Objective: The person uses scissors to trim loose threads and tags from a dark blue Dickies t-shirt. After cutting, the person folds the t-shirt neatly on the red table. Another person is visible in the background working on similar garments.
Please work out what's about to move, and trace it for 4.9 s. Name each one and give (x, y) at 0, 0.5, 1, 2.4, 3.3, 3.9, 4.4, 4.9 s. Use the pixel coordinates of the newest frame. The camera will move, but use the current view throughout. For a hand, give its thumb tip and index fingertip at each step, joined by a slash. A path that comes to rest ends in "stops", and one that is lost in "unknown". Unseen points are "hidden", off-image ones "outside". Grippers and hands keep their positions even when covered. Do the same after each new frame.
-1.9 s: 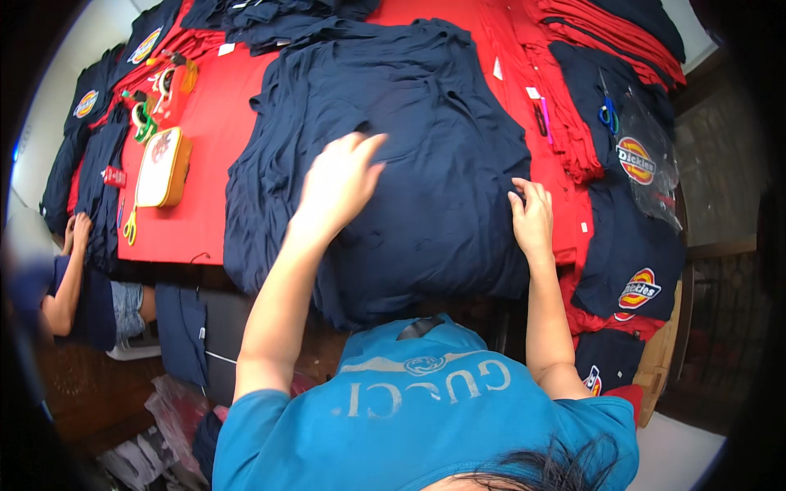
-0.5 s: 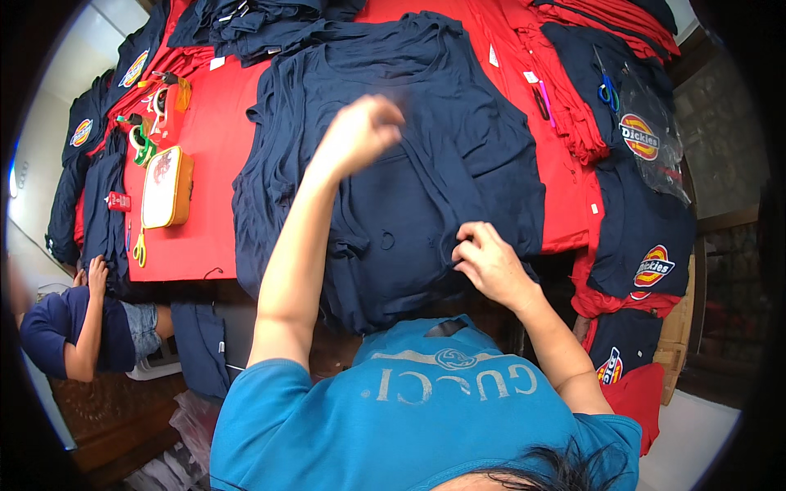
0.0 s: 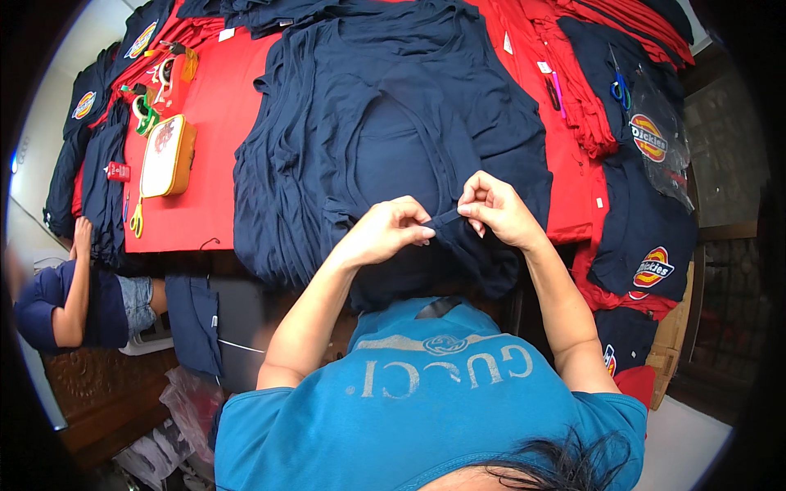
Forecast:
navy Dickies sleeveless shirt: (411, 196) (413, 199) (369, 128) (339, 109) (380, 152) (408, 174) (436, 349) (431, 350)
left hand: (430, 234)/(428, 229) (309, 250)/(291, 236) (221, 44)/(199, 38) (237, 197)/(242, 205) (228, 355)/(241, 350) (325, 120)/(323, 106) (406, 345)/(409, 328) (326, 400)/(325, 391)
right hand: (461, 210)/(463, 200) (564, 170)/(568, 159) outside (458, 139)/(451, 132) (410, 141)/(401, 118) (488, 229)/(475, 196) (437, 334)/(430, 326) (563, 264)/(555, 275)

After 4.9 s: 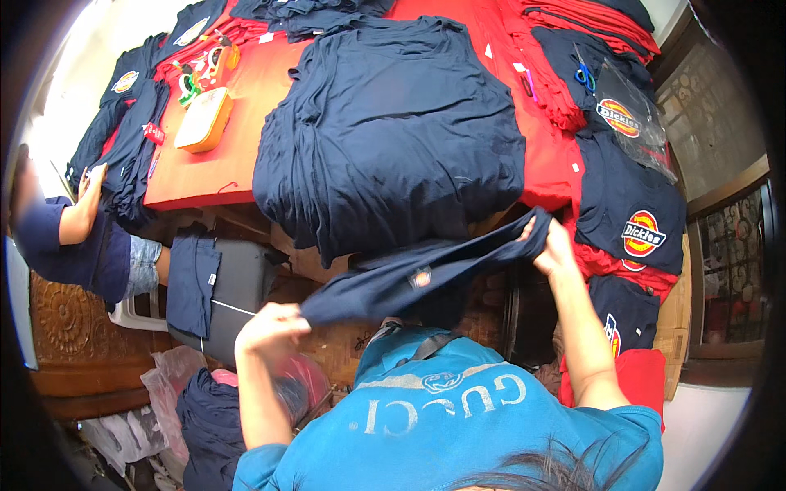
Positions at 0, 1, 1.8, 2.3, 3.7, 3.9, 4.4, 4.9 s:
navy Dickies sleeveless shirt: (418, 280) (395, 257) (404, 227) (393, 143) (372, 100) (396, 123) (380, 117) (385, 122)
left hand: (306, 329)/(307, 328) (322, 231)/(355, 207) (252, 242)/(259, 216) (320, 77)/(330, 77) (211, 126)/(228, 113) (193, 109)/(210, 78) (292, 50)/(308, 50) (302, 67)/(319, 72)
right hand: (543, 212)/(536, 219) (479, 243)/(485, 229) (577, 210)/(543, 191) (477, 65)/(448, 76) (540, 102)/(519, 97) (623, 124)/(628, 134) (459, 38)/(447, 41) (460, 55)/(456, 57)

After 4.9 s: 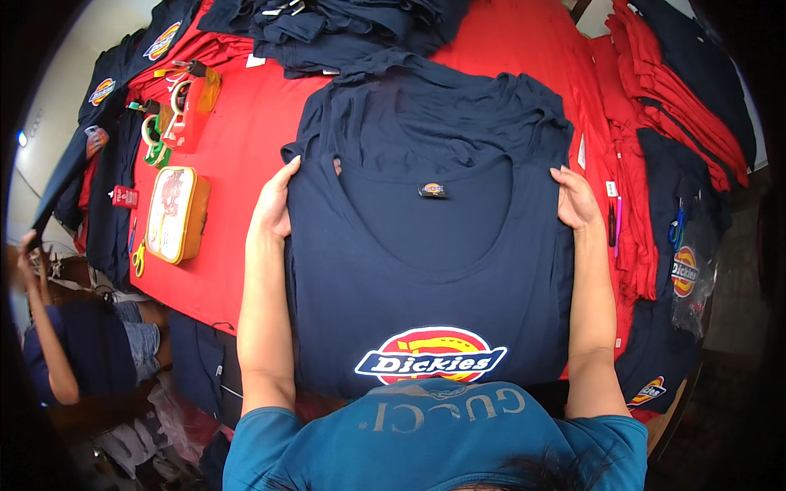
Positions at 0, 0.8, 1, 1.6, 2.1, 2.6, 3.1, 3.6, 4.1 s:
navy Dickies sleeveless shirt: (427, 295) (433, 333) (438, 342) (435, 346) (430, 347) (430, 295) (431, 309) (432, 330) (444, 335)
left hand: (302, 159)/(330, 162) (464, 356)/(466, 334) (466, 408)/(475, 338) (461, 404)/(472, 336) (289, 336)/(296, 321) (213, 115)/(304, 94) (299, 311)/(288, 305) (442, 384)/(448, 364) (336, 362)/(324, 354)
right hand: (552, 169)/(544, 170) (471, 360)/(442, 352) (477, 396)/(435, 339) (471, 393)/(435, 339) (573, 315)/(560, 305) (633, 104)/(615, 108) (544, 303)/(551, 301) (473, 346)/(468, 333) (534, 330)/(536, 318)

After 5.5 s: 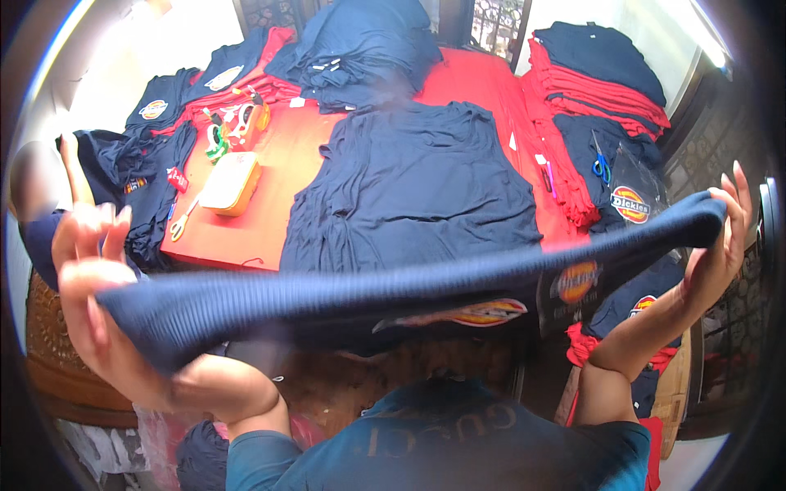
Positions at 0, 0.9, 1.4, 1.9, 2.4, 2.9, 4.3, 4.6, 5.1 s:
navy Dickies sleeveless shirt: (411, 295) (417, 248) (418, 239) (417, 236) (418, 223) (420, 221) (412, 254) (398, 213) (410, 197)
left hand: (123, 283)/(130, 251) (359, 169)/(350, 171) (353, 159)/(348, 166) (356, 157)/(350, 164) (401, 205)/(396, 199) (398, 220)/(398, 210) (309, 301)/(299, 309) (264, 137)/(279, 127) (309, 280)/(304, 253)
right hand: (719, 205)/(716, 189) (466, 168)/(470, 161) (458, 155)/(469, 161) (460, 155)/(471, 157) (444, 196)/(444, 192) (440, 219)/(427, 214) (546, 260)/(553, 259) (543, 125)/(546, 113) (522, 260)/(515, 242)

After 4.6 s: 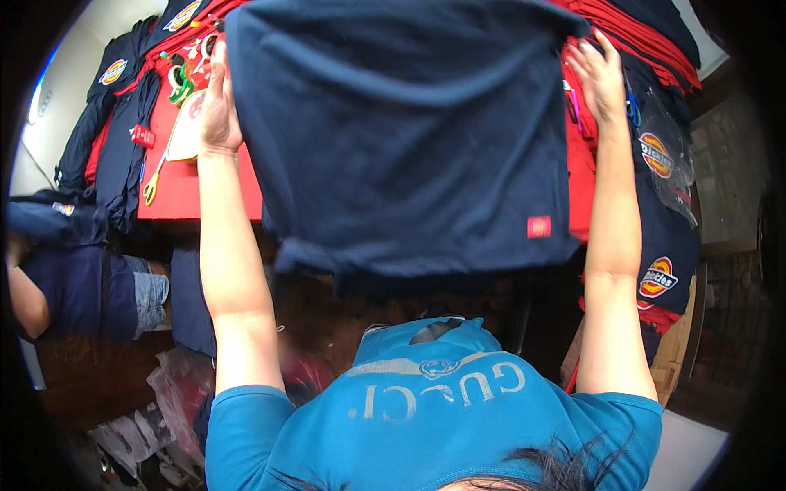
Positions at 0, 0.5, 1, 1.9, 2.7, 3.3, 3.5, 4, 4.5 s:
navy Dickies sleeveless shirt: (405, 141) (417, 119) (424, 138) (433, 118) (400, 134) (398, 128) (398, 128) (406, 122) (412, 110)
left hand: (220, 68)/(241, 52) (299, 230)/(289, 197) (258, 254)/(255, 248) (339, 195)/(341, 182) (375, 149)/(371, 127) (398, 125)/(401, 104) (389, 125)/(389, 105) (400, 82)/(402, 69) (424, 53)/(431, 42)
right hand: (585, 51)/(586, 38) (545, 197)/(539, 176) (569, 217)/(567, 205) (543, 211)/(546, 191) (443, 173)/(458, 143) (425, 148)/(437, 118) (431, 156)/(449, 125) (448, 103)/(453, 82) (462, 50)/(461, 39)

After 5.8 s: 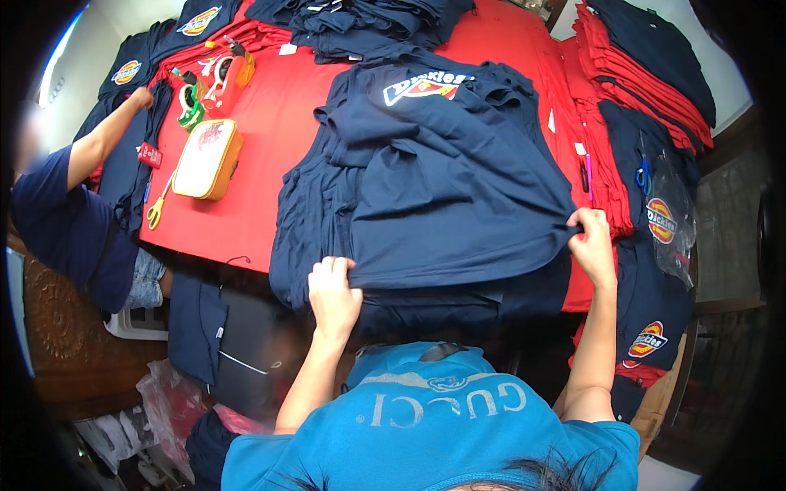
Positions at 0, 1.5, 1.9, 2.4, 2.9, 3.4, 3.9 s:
navy Dickies sleeveless shirt: (448, 196) (429, 216) (437, 194) (439, 176) (448, 178) (452, 196) (467, 178)
left hand: (349, 283)/(348, 258) (388, 244)/(392, 222) (411, 166)/(412, 151) (416, 134)/(414, 113) (422, 246)/(426, 240) (414, 251)/(411, 246) (389, 162)/(358, 133)
right hand: (579, 233)/(579, 222) (462, 252)/(459, 230) (460, 168)/(448, 153) (459, 128)/(450, 109) (493, 194)/(491, 185) (511, 199)/(518, 205) (431, 270)/(423, 256)

